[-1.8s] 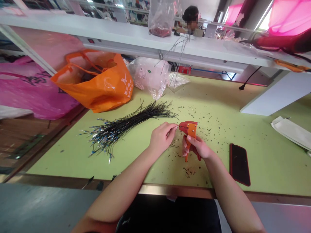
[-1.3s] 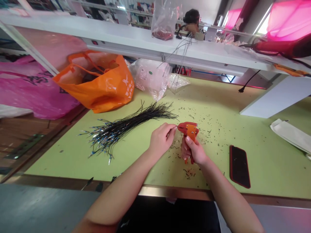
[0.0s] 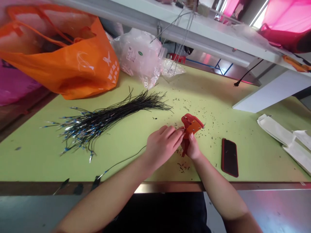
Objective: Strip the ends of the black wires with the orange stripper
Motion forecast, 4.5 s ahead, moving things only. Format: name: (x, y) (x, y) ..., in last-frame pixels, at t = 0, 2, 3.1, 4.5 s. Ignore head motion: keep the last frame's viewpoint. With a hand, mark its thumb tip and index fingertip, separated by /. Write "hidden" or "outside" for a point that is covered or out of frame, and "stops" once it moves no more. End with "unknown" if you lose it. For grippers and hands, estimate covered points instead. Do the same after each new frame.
black wire: (138, 152) (142, 144) (142, 145) (144, 143)
right hand: (189, 132)/(177, 132) (193, 132)/(177, 136) (191, 133)/(179, 139) (193, 133)/(182, 145)

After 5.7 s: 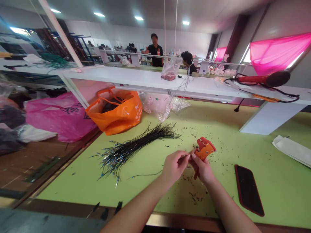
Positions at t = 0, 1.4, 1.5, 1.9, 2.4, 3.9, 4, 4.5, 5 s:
orange wire stripper: (202, 153) (199, 152) (199, 152) (200, 152) (202, 152) (204, 146) stops
black wire: (159, 172) (160, 173) (160, 173) (160, 172) (160, 171) (159, 127) hidden hidden hidden
left hand: (188, 156)/(189, 158) (188, 157)/(190, 159) (188, 157)/(191, 159) (188, 157)/(190, 158) (188, 157)/(190, 158) (159, 131)/(160, 132) (156, 124)/(155, 124) (168, 138)/(166, 140) (147, 146)/(148, 143)
right hand: (193, 154)/(191, 156) (192, 155)/(190, 157) (192, 155)/(190, 157) (193, 155)/(189, 156) (192, 155)/(191, 157) (203, 144)/(195, 151) (202, 145)/(195, 151) (204, 144)/(196, 150) (202, 145)/(195, 152)

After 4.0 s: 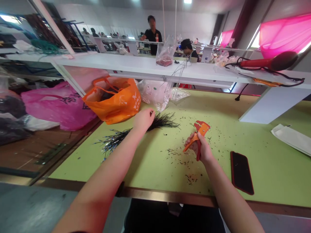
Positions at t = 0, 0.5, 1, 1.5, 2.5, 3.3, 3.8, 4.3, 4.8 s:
left hand: (153, 112)/(153, 113) (166, 127)/(165, 128) (146, 134)/(148, 131) (151, 129)/(152, 126) (148, 129)/(147, 129) (152, 125)/(153, 125) (153, 125)/(155, 125) (155, 124)/(154, 127) (143, 109)/(144, 109)
right hand: (198, 131)/(191, 138) (200, 131)/(193, 137) (198, 132)/(191, 139) (197, 132)/(190, 139) (196, 133)/(190, 139) (193, 134)/(188, 140) stops

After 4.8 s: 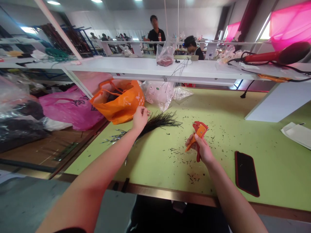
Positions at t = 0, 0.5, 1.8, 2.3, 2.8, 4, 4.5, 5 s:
orange wire stripper: (199, 134) (198, 134) (192, 141) (189, 143) (189, 143) (189, 142) (188, 142) (197, 134)
black wire: (144, 115) (123, 107) (153, 148) (153, 150) (153, 150) (152, 151) (151, 150) (147, 148)
left hand: (146, 109)/(147, 110) (118, 88)/(116, 90) (174, 131)/(178, 133) (175, 136)/(179, 137) (175, 136)/(178, 138) (175, 136)/(178, 138) (172, 136)/(176, 137) (169, 132)/(171, 132)
right hand: (194, 134)/(189, 141) (193, 135)/(189, 141) (193, 142)/(186, 153) (188, 143)/(184, 155) (188, 144)/(185, 155) (188, 144)/(186, 155) (185, 144)/(185, 156) (197, 136)/(190, 144)

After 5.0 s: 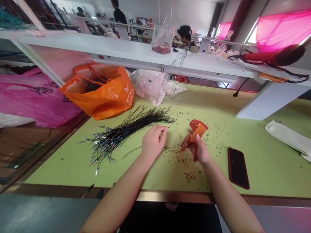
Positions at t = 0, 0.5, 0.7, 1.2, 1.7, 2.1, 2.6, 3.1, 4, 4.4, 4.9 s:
orange wire stripper: (196, 132) (186, 138) (186, 137) (189, 138) (189, 138) (188, 139) (187, 137) (187, 136) (188, 136) (189, 136) (198, 138)
black wire: (140, 148) (149, 149) (150, 149) (151, 150) stops
left hand: (165, 129)/(167, 130) (177, 139)/(178, 140) (177, 141)/(179, 142) (178, 142)/(180, 144) (178, 142)/(181, 144) (178, 142)/(181, 144) (179, 141)/(180, 142) stops
right hand: (197, 134)/(188, 143) (190, 138)/(176, 143) (190, 138)/(177, 140) (192, 139)/(178, 139) (191, 139)/(174, 148) (192, 138)/(178, 149) (191, 136)/(181, 151) (190, 135)/(182, 150) (192, 137)/(182, 151) (194, 139)/(185, 152) (185, 142)/(184, 142)

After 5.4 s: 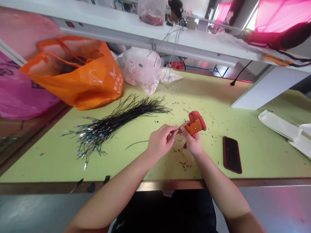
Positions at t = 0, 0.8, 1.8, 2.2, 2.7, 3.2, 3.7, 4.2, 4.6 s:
orange wire stripper: (194, 126) (199, 120) (194, 121) stops
black wire: (147, 141) (124, 103) hidden hidden hidden hidden hidden hidden hidden
left hand: (175, 131)/(176, 131) (132, 103)/(131, 103) (139, 128)/(141, 128) (137, 128)/(138, 125) (137, 127)/(137, 124) (136, 127)/(136, 123) (137, 127)/(137, 124) (137, 128)/(137, 125) (134, 125)/(137, 123)
right hand: (181, 127)/(182, 132) (191, 119)/(189, 125) (187, 121)/(184, 128) stops

